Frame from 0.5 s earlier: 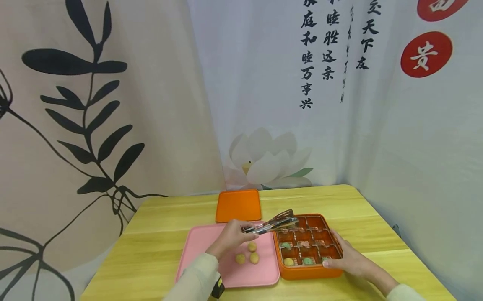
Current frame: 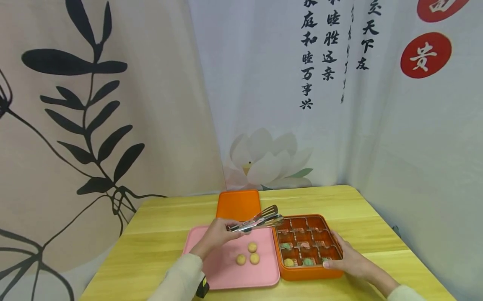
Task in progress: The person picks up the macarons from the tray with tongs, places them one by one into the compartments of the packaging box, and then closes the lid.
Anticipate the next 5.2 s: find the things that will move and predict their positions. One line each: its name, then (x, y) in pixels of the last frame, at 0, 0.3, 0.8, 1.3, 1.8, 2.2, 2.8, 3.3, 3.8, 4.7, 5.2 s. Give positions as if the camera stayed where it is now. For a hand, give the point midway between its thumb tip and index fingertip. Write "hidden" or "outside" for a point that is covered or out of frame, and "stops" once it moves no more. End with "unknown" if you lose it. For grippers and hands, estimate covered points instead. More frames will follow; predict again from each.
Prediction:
metal tongs: (256, 222) (246, 223) (231, 230) (216, 247) (216, 259) (217, 262) (216, 260) (215, 257) (225, 247) (267, 227) (290, 226)
yellow macaron: (241, 259) (241, 259) (241, 259) (241, 259) (241, 259) (241, 259) (239, 256) (238, 252) (247, 241) (288, 222) (311, 222)
left hand: (239, 232) (228, 232) (214, 237) (200, 255) (197, 268) (198, 270) (198, 270) (199, 266) (208, 256) (250, 235) (270, 236)

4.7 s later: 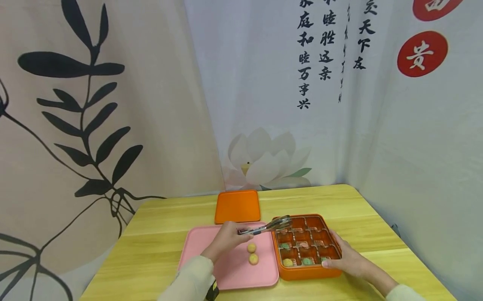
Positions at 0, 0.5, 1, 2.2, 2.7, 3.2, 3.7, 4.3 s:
metal tongs: (266, 227) (288, 226) (298, 228) (244, 217) (221, 226) (224, 233) stops
yellow macaron: (286, 222) (309, 222) (318, 243) stops
left hand: (248, 236) (269, 236) (279, 236) (228, 227) (208, 234) (207, 243) stops

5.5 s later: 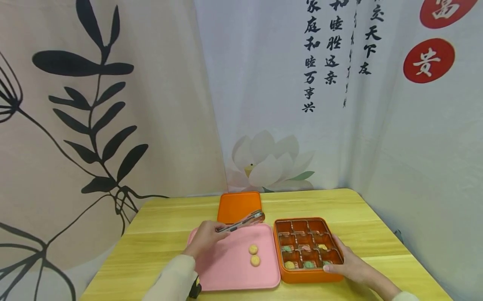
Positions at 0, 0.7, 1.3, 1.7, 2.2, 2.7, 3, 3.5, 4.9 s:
metal tongs: (241, 224) (264, 223) (254, 221) (244, 226) (233, 239) (227, 244) (228, 248) (228, 250) (232, 241)
green macaron: (259, 217) (283, 234) stops
yellow macaron: (253, 249) (253, 249) (253, 249) (253, 249) (253, 249) (253, 249) (253, 249) (253, 249) (252, 235)
left hand: (225, 233) (247, 232) (237, 233) (227, 235) (216, 246) (210, 253) (210, 256) (210, 259) (215, 249)

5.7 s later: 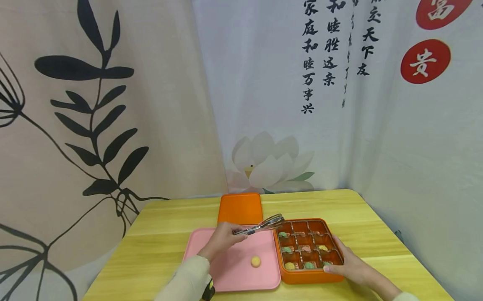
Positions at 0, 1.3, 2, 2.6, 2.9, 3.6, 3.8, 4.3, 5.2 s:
metal tongs: (259, 227) (267, 222) (245, 233) (232, 252) (231, 259) (230, 261) (230, 261) (232, 254) (267, 227)
yellow macaron: (278, 220) (298, 230) stops
yellow macaron: (255, 261) (255, 261) (255, 261) (255, 261) (255, 261) (253, 257) (252, 256) (254, 248) (287, 222)
left hand: (243, 236) (248, 233) (228, 242) (215, 261) (212, 267) (212, 270) (211, 269) (215, 261) (250, 236)

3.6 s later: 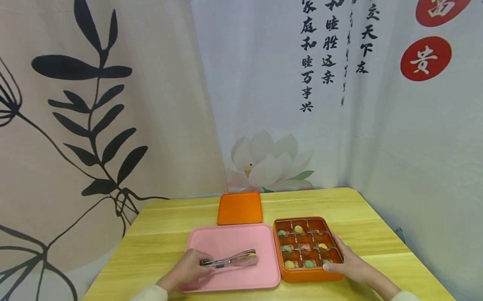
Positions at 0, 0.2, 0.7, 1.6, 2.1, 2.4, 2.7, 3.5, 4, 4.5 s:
metal tongs: (229, 261) (229, 260) (231, 254) (266, 227) (292, 220) (296, 220) (295, 219) (272, 213) (235, 206) (189, 210)
yellow macaron: (252, 257) (251, 255) (253, 248) (286, 221) (311, 213) (313, 231) stops
left hand: (211, 269) (210, 269) (214, 261) (249, 235) (271, 230) (276, 231) (274, 231) (256, 224) (222, 217) (177, 221)

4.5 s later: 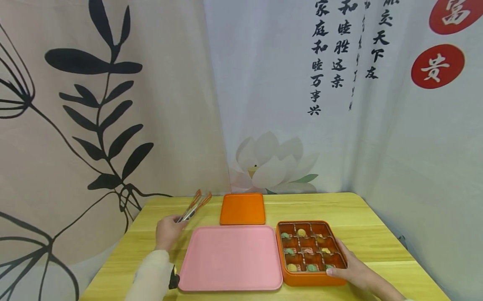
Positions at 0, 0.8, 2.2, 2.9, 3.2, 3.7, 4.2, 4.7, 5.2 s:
metal tongs: (193, 208) (153, 224) (149, 230) (145, 238) stops
left hand: (181, 219) (143, 235) (139, 233) (177, 213) (193, 211) (208, 209) (213, 210) (216, 211) (217, 213)
right hand: (327, 250) (328, 251) (327, 250) (327, 250) (326, 241) (289, 199) (268, 201) (259, 210) (259, 212)

